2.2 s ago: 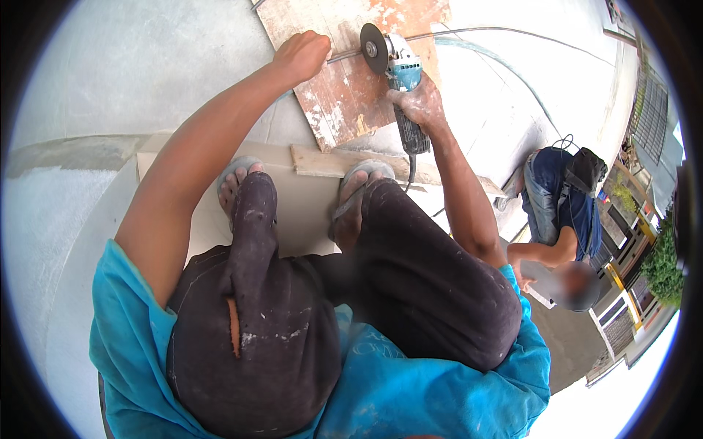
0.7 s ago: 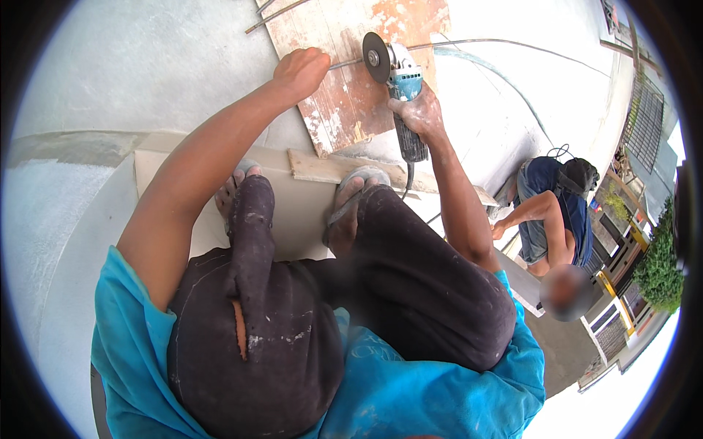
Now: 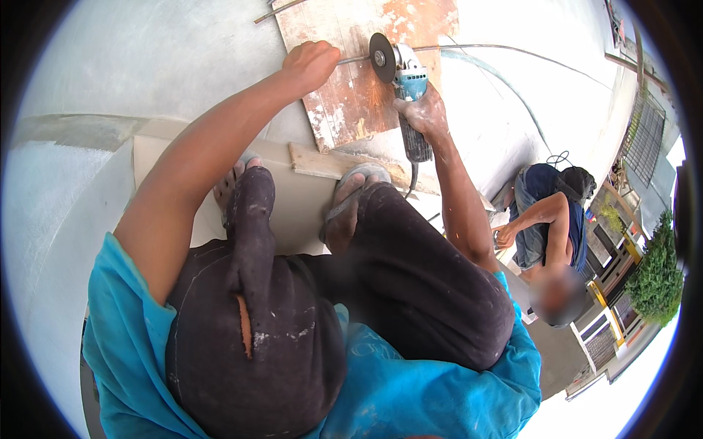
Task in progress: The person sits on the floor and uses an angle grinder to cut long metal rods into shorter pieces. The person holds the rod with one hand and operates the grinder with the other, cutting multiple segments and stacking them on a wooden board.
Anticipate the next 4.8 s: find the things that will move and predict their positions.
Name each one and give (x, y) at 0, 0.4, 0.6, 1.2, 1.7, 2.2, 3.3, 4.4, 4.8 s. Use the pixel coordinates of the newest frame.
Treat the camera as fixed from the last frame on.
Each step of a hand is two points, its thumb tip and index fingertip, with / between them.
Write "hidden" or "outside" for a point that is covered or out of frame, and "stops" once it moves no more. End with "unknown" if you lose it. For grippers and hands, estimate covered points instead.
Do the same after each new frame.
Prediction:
teal angle grinder: (411, 88) (411, 83) (411, 80) (413, 85) (413, 84) (413, 83) (416, 86) (467, 165) (473, 160)
left hand: (318, 62)/(320, 65) (319, 65)/(323, 66) (320, 65)/(324, 65) (324, 64)/(327, 65) (323, 63)/(327, 65) (324, 63)/(327, 65) (328, 64)/(331, 66) (361, 63)/(342, 68) (350, 77)/(340, 73)
right hand: (394, 103)/(411, 86) (396, 99)/(411, 86) (398, 97)/(412, 84) (400, 102)/(413, 89) (400, 100)/(412, 88) (399, 100)/(411, 88) (402, 104)/(414, 91) (450, 168)/(458, 161) (457, 161)/(463, 154)

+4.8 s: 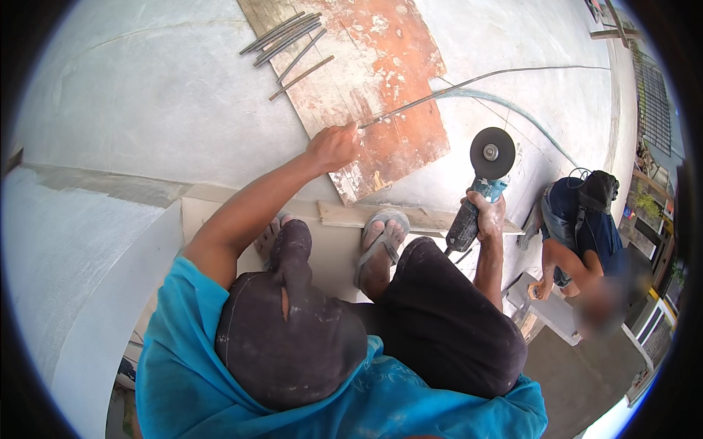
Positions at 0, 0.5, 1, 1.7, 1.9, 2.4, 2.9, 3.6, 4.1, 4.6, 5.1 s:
teal angle grinder: (484, 190) (472, 186) (472, 194) (478, 218) (478, 214) (467, 195) (443, 156) (408, 130) (406, 127) (409, 133) (416, 133)
long metal rod: (467, 82) (468, 75) (468, 75) (430, 87) (429, 86) (412, 91) (412, 88) (445, 78) (444, 77) (443, 77) (451, 75)
short brownish metal rod: (302, 78) (302, 78) (312, 67) (382, 102) (386, 100) (328, 124) (336, 119) (347, 116) (346, 116) (346, 115) (321, 96)
left hand: (359, 137)/(351, 134) (310, 79)/(305, 78) (312, 70)/(307, 69) (389, 94)/(387, 88) (388, 93)/(386, 88) (330, 119)/(329, 113) (335, 123)/(335, 114) (337, 120)/(333, 115) (336, 118)/(332, 113) (334, 116)/(334, 111) (335, 108)/(332, 103)
right hand: (469, 194)/(475, 186) (457, 193)/(463, 184) (458, 201)/(464, 194) (463, 223)/(468, 218) (462, 219)/(468, 212) (451, 200)/(460, 193) (428, 168)/(437, 157) (397, 148)/(409, 129) (395, 146)/(408, 127) (400, 151)/(411, 135) (405, 150)/(416, 135)

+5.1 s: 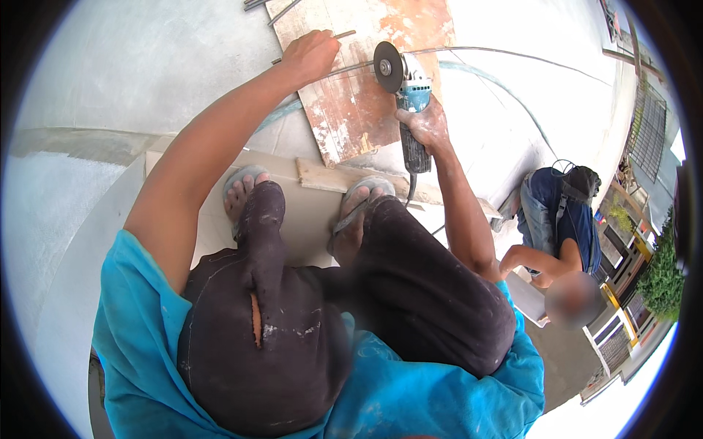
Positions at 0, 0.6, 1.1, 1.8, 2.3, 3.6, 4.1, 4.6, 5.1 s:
teal angle grinder: (412, 98) (403, 90) (406, 94) (410, 90) (407, 83) (411, 90) (408, 84) (413, 95) (453, 142)
left hand: (327, 59)/(324, 54) (312, 71)/(317, 72) (317, 73)/(321, 74) (322, 73)/(324, 74) (325, 72)/(325, 75) (325, 73)/(327, 75) (325, 73)/(328, 76) (327, 73)/(329, 75) (345, 75)/(333, 75)
right hand: (399, 114)/(411, 100) (392, 107)/(404, 89) (395, 109)/(410, 94) (397, 108)/(408, 92) (395, 103)/(404, 87) (399, 109)/(411, 95) (396, 102)/(406, 87) (401, 113)/(413, 100) (437, 151)/(446, 142)

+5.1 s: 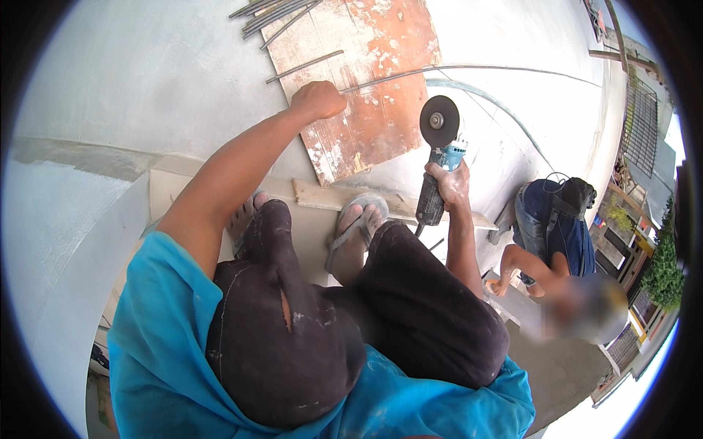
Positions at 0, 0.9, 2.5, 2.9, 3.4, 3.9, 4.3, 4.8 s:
teal angle grinder: (444, 158) (455, 169) (456, 195) (448, 176) (429, 143) (404, 115) stops
long metal rod: (456, 67) (459, 58) (418, 70) (418, 77) (432, 74) (451, 73) stops
short brownish metal rod: (304, 66) (304, 66) (356, 81) (330, 98) (330, 97) (339, 94) stops
short gray metal rod: (319, 100) (300, 82) (282, 40) stops
left hand: (338, 98)/(327, 98) (311, 85)/(305, 84) (359, 76)/(356, 67) (329, 100)/(327, 89) (328, 98)/(327, 88) (327, 97)/(323, 92) stops
right hand: (428, 168)/(437, 158) (441, 175)/(448, 168) (440, 198)/(449, 192) (433, 182)/(441, 174) (412, 154)/(425, 143) (392, 132)/(404, 115) stops

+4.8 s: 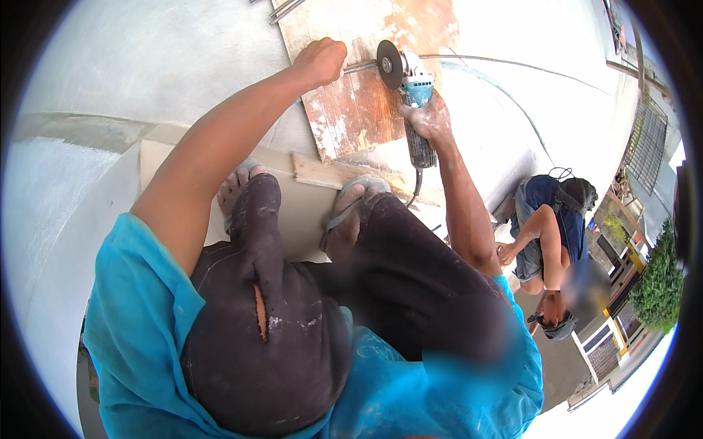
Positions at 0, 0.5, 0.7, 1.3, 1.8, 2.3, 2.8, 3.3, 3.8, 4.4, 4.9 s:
teal angle grinder: (415, 94) (423, 103) (419, 100) (416, 92) (416, 94) (417, 88) (421, 94) (420, 86) (420, 94) (419, 92) (447, 146)
short brownish metal rod: (348, 68) (336, 53) (323, 36) (306, 11) stops
left hand: (331, 65)/(333, 64) (331, 55)/(329, 49) (331, 49)/(329, 46) (324, 72)/(328, 73) (328, 73)/(333, 72) (330, 73)/(335, 73) (333, 72)/(336, 73) (333, 73)/(336, 74) (335, 71)/(336, 73) (334, 70)/(336, 74) (354, 74)/(347, 74)
right hand: (402, 110)/(416, 93) (408, 119)/(421, 104) (407, 116)/(419, 102) (404, 107)/(414, 91) (402, 108)/(418, 94) (403, 102)/(415, 89) (408, 109)/(418, 94) (406, 104)/(419, 91) (408, 109)/(422, 97) (407, 108)/(419, 96) (431, 156)/(440, 146)

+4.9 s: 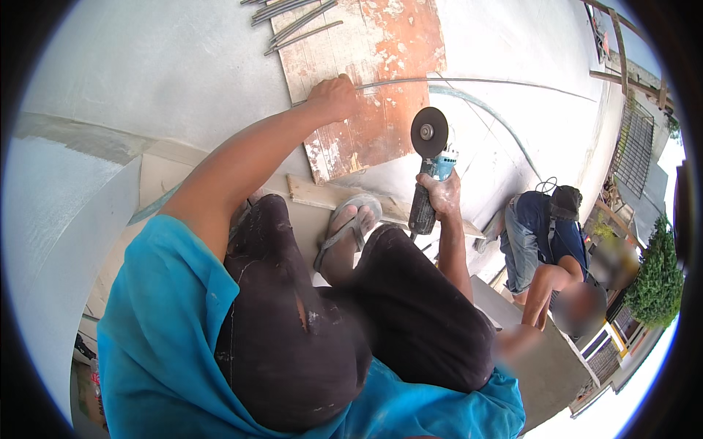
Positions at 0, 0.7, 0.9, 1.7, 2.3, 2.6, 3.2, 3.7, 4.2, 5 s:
teal angle grinder: (435, 168) (461, 197) (466, 198) (465, 200) (453, 190) (451, 191) (450, 197) stops
long metal rod: (461, 79) (470, 83) (471, 84) (489, 73) (456, 77) (463, 82) (463, 82) (463, 82) (463, 82) (420, 87)
short brownish metal rod: (303, 36) (303, 36) (303, 36) (303, 36) (303, 36) (303, 36) (303, 36) (303, 36) (348, 62) (338, 89)
short gray metal rod: (326, 94) (310, 101) (311, 100) (337, 96) (291, 104) (282, 89) outside hidden hidden hidden
left hand: (348, 99)/(341, 99) (336, 92)/(324, 92) (336, 90)/(326, 95) (361, 92)/(357, 86) (317, 101)/(305, 104) (291, 94)/(282, 94) outside outside (346, 65)/(342, 60) (333, 88)/(331, 78)
right hand: (420, 178)/(428, 169) (446, 199)/(453, 192) (450, 198)/(457, 190) (452, 203)/(456, 195) (437, 194)/(444, 187) (436, 193)/(443, 187) (434, 202)/(441, 193) (438, 205)/(437, 198) (435, 201)/(436, 194) (431, 204)/(436, 196)

